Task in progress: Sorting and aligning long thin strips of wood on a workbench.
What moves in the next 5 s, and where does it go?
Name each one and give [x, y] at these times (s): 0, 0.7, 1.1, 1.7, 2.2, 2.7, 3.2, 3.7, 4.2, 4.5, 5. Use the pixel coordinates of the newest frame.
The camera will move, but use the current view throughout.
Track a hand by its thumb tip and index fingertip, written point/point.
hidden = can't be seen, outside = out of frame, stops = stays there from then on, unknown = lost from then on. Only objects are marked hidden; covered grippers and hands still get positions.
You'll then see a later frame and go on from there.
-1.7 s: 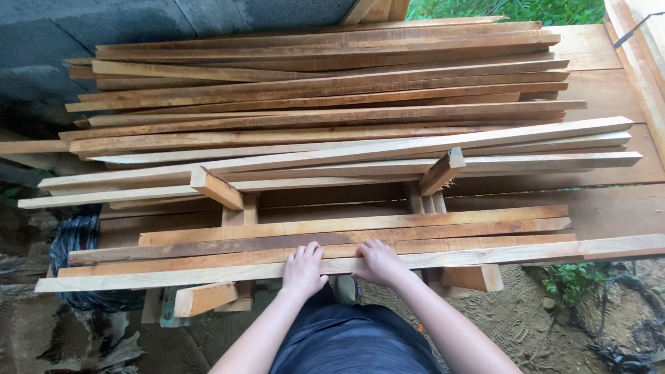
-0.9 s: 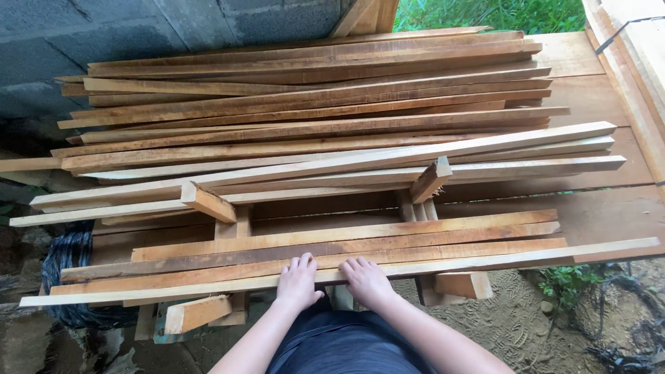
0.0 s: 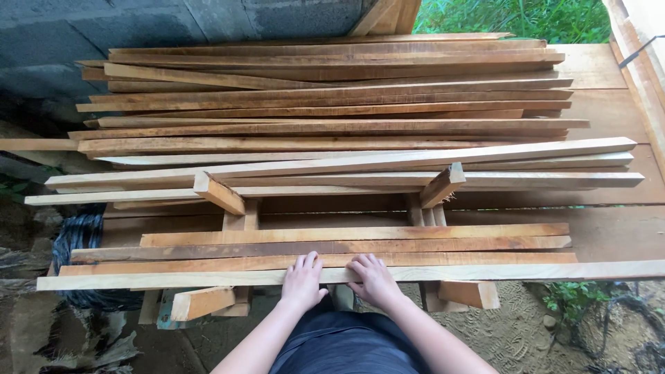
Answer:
long pale wood strip: [353, 274] [338, 281] stops
long pale pinkish wood strip: [345, 163] [345, 163] [345, 163] [335, 166] [322, 141] [332, 251] [341, 256] [341, 264] stops
left hand: [324, 293]/[318, 261] [330, 288]/[330, 271] [317, 213]/[309, 202] [292, 182]/[284, 164] [290, 157]/[278, 132] [305, 263]/[295, 242] [309, 265]/[301, 249] [313, 283]/[301, 253] stops
right hand: [350, 285]/[350, 267] [326, 241]/[356, 239] [321, 214]/[331, 210] [331, 178]/[340, 158] [350, 151]/[358, 130] [360, 260]/[368, 240] [359, 263]/[367, 249] [351, 274]/[362, 253] [345, 273]/[357, 254] [349, 271]/[357, 255] [339, 271]/[349, 259]

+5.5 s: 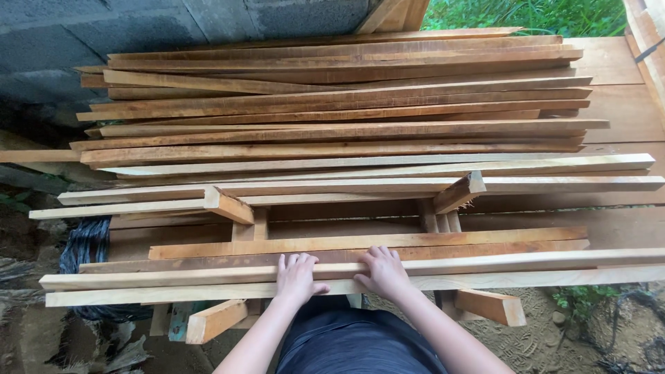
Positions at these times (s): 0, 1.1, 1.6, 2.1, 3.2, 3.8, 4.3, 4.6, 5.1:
pale wood strip with angled end: [359, 185] [359, 185] [359, 185] [359, 185] [353, 186] [342, 178] [340, 253] [344, 251] [346, 261]
left hand: [328, 290]/[314, 260] [331, 298]/[319, 260] [331, 297]/[318, 261] [327, 296]/[315, 262] [305, 194]/[298, 183] [301, 193]/[291, 173] [314, 264]/[308, 246] [317, 264]/[311, 247] [323, 277]/[313, 251]
right hand: [356, 277]/[363, 264] [351, 282]/[356, 262] [346, 277]/[355, 262] [345, 249]/[364, 236] [374, 188]/[380, 181] [407, 188]/[409, 163] [383, 265]/[385, 247] [381, 261]/[383, 245] [379, 268]/[384, 252]

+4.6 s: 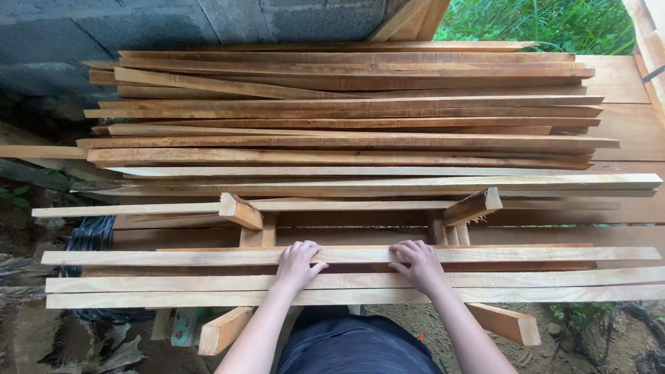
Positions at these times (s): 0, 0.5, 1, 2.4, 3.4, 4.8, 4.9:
left hand: [327, 266]/[320, 249] [333, 280]/[322, 253] [341, 284]/[331, 255] [337, 304]/[327, 252] [341, 289]/[325, 249] [325, 207]/[317, 193] [322, 184]/[314, 169]
right hand: [391, 264]/[393, 248] [389, 271]/[394, 255] [378, 270]/[387, 255] [361, 261]/[372, 241] [348, 268]/[369, 242] [365, 203]/[374, 196] [372, 182]/[382, 170]

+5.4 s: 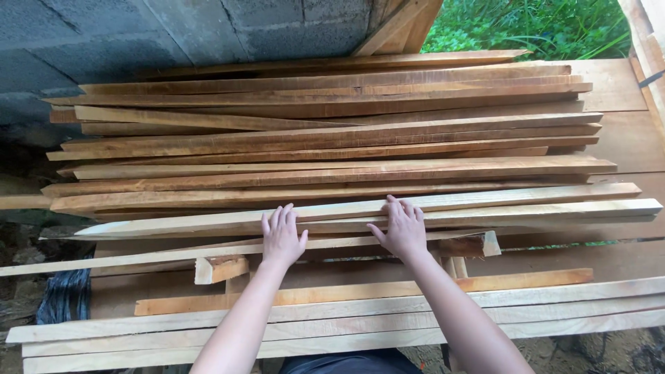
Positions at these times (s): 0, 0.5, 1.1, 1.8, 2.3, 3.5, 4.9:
thin pale wood strip: [301, 244] [308, 242] [321, 219] [342, 306] [353, 297] stops
left hand: [304, 230]/[292, 211] [294, 253]/[297, 240] [289, 226]/[296, 213] [327, 321]/[324, 296] [334, 316]/[324, 289] [335, 322]/[321, 292] [333, 354]/[329, 290]
right hand: [369, 226]/[387, 205] [381, 244]/[379, 235] [399, 230]/[400, 222] [380, 320]/[394, 297] [377, 299]/[386, 290] [364, 304]/[375, 293] [340, 306]/[369, 286]

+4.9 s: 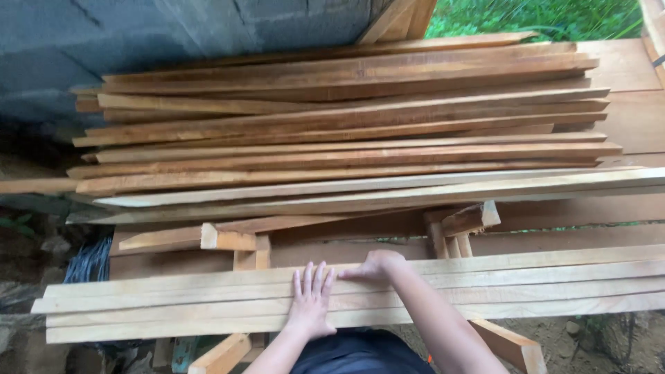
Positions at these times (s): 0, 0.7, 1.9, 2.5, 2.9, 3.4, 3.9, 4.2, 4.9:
pale wood strip with rough tapered end: [366, 197] [358, 188] [361, 242] [381, 356] [374, 351] [373, 336] stops
left hand: [333, 327]/[331, 265] [314, 213]/[309, 193] [327, 241]/[300, 218] [342, 356]/[320, 330] [341, 348]/[324, 322] [336, 336]/[325, 314] [329, 331]/[326, 312] [341, 341]/[327, 320] [335, 334]/[330, 313]
right hand: [340, 279]/[370, 265] [374, 203]/[381, 187] [396, 249]/[426, 223] [415, 354]/[432, 327] [407, 346]/[414, 322] [403, 336]/[408, 314] [408, 336]/[412, 313] [394, 339]/[410, 319] [395, 334]/[400, 314]

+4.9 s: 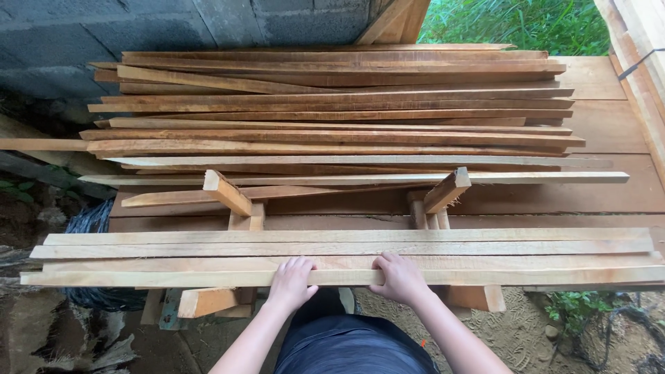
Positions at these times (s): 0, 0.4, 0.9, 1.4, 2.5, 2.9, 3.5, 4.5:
pale wood strip with pointed end: [353, 179] [353, 179] [353, 179] [353, 179] [353, 179] [345, 177] [334, 154] [338, 252]
left hand: [317, 286]/[314, 267] [326, 292]/[316, 272] [324, 290]/[321, 270] [324, 288]/[323, 267] [321, 197]/[316, 184] [301, 187]/[297, 177] [305, 170]/[292, 158] [324, 267]/[313, 250]
right hand: [373, 286]/[378, 269] [366, 290]/[378, 273] [375, 290]/[376, 269] [343, 250]/[358, 223] [346, 197]/[354, 190] [352, 183]/[353, 173] [353, 161]/[366, 145] [367, 263]/[375, 247]

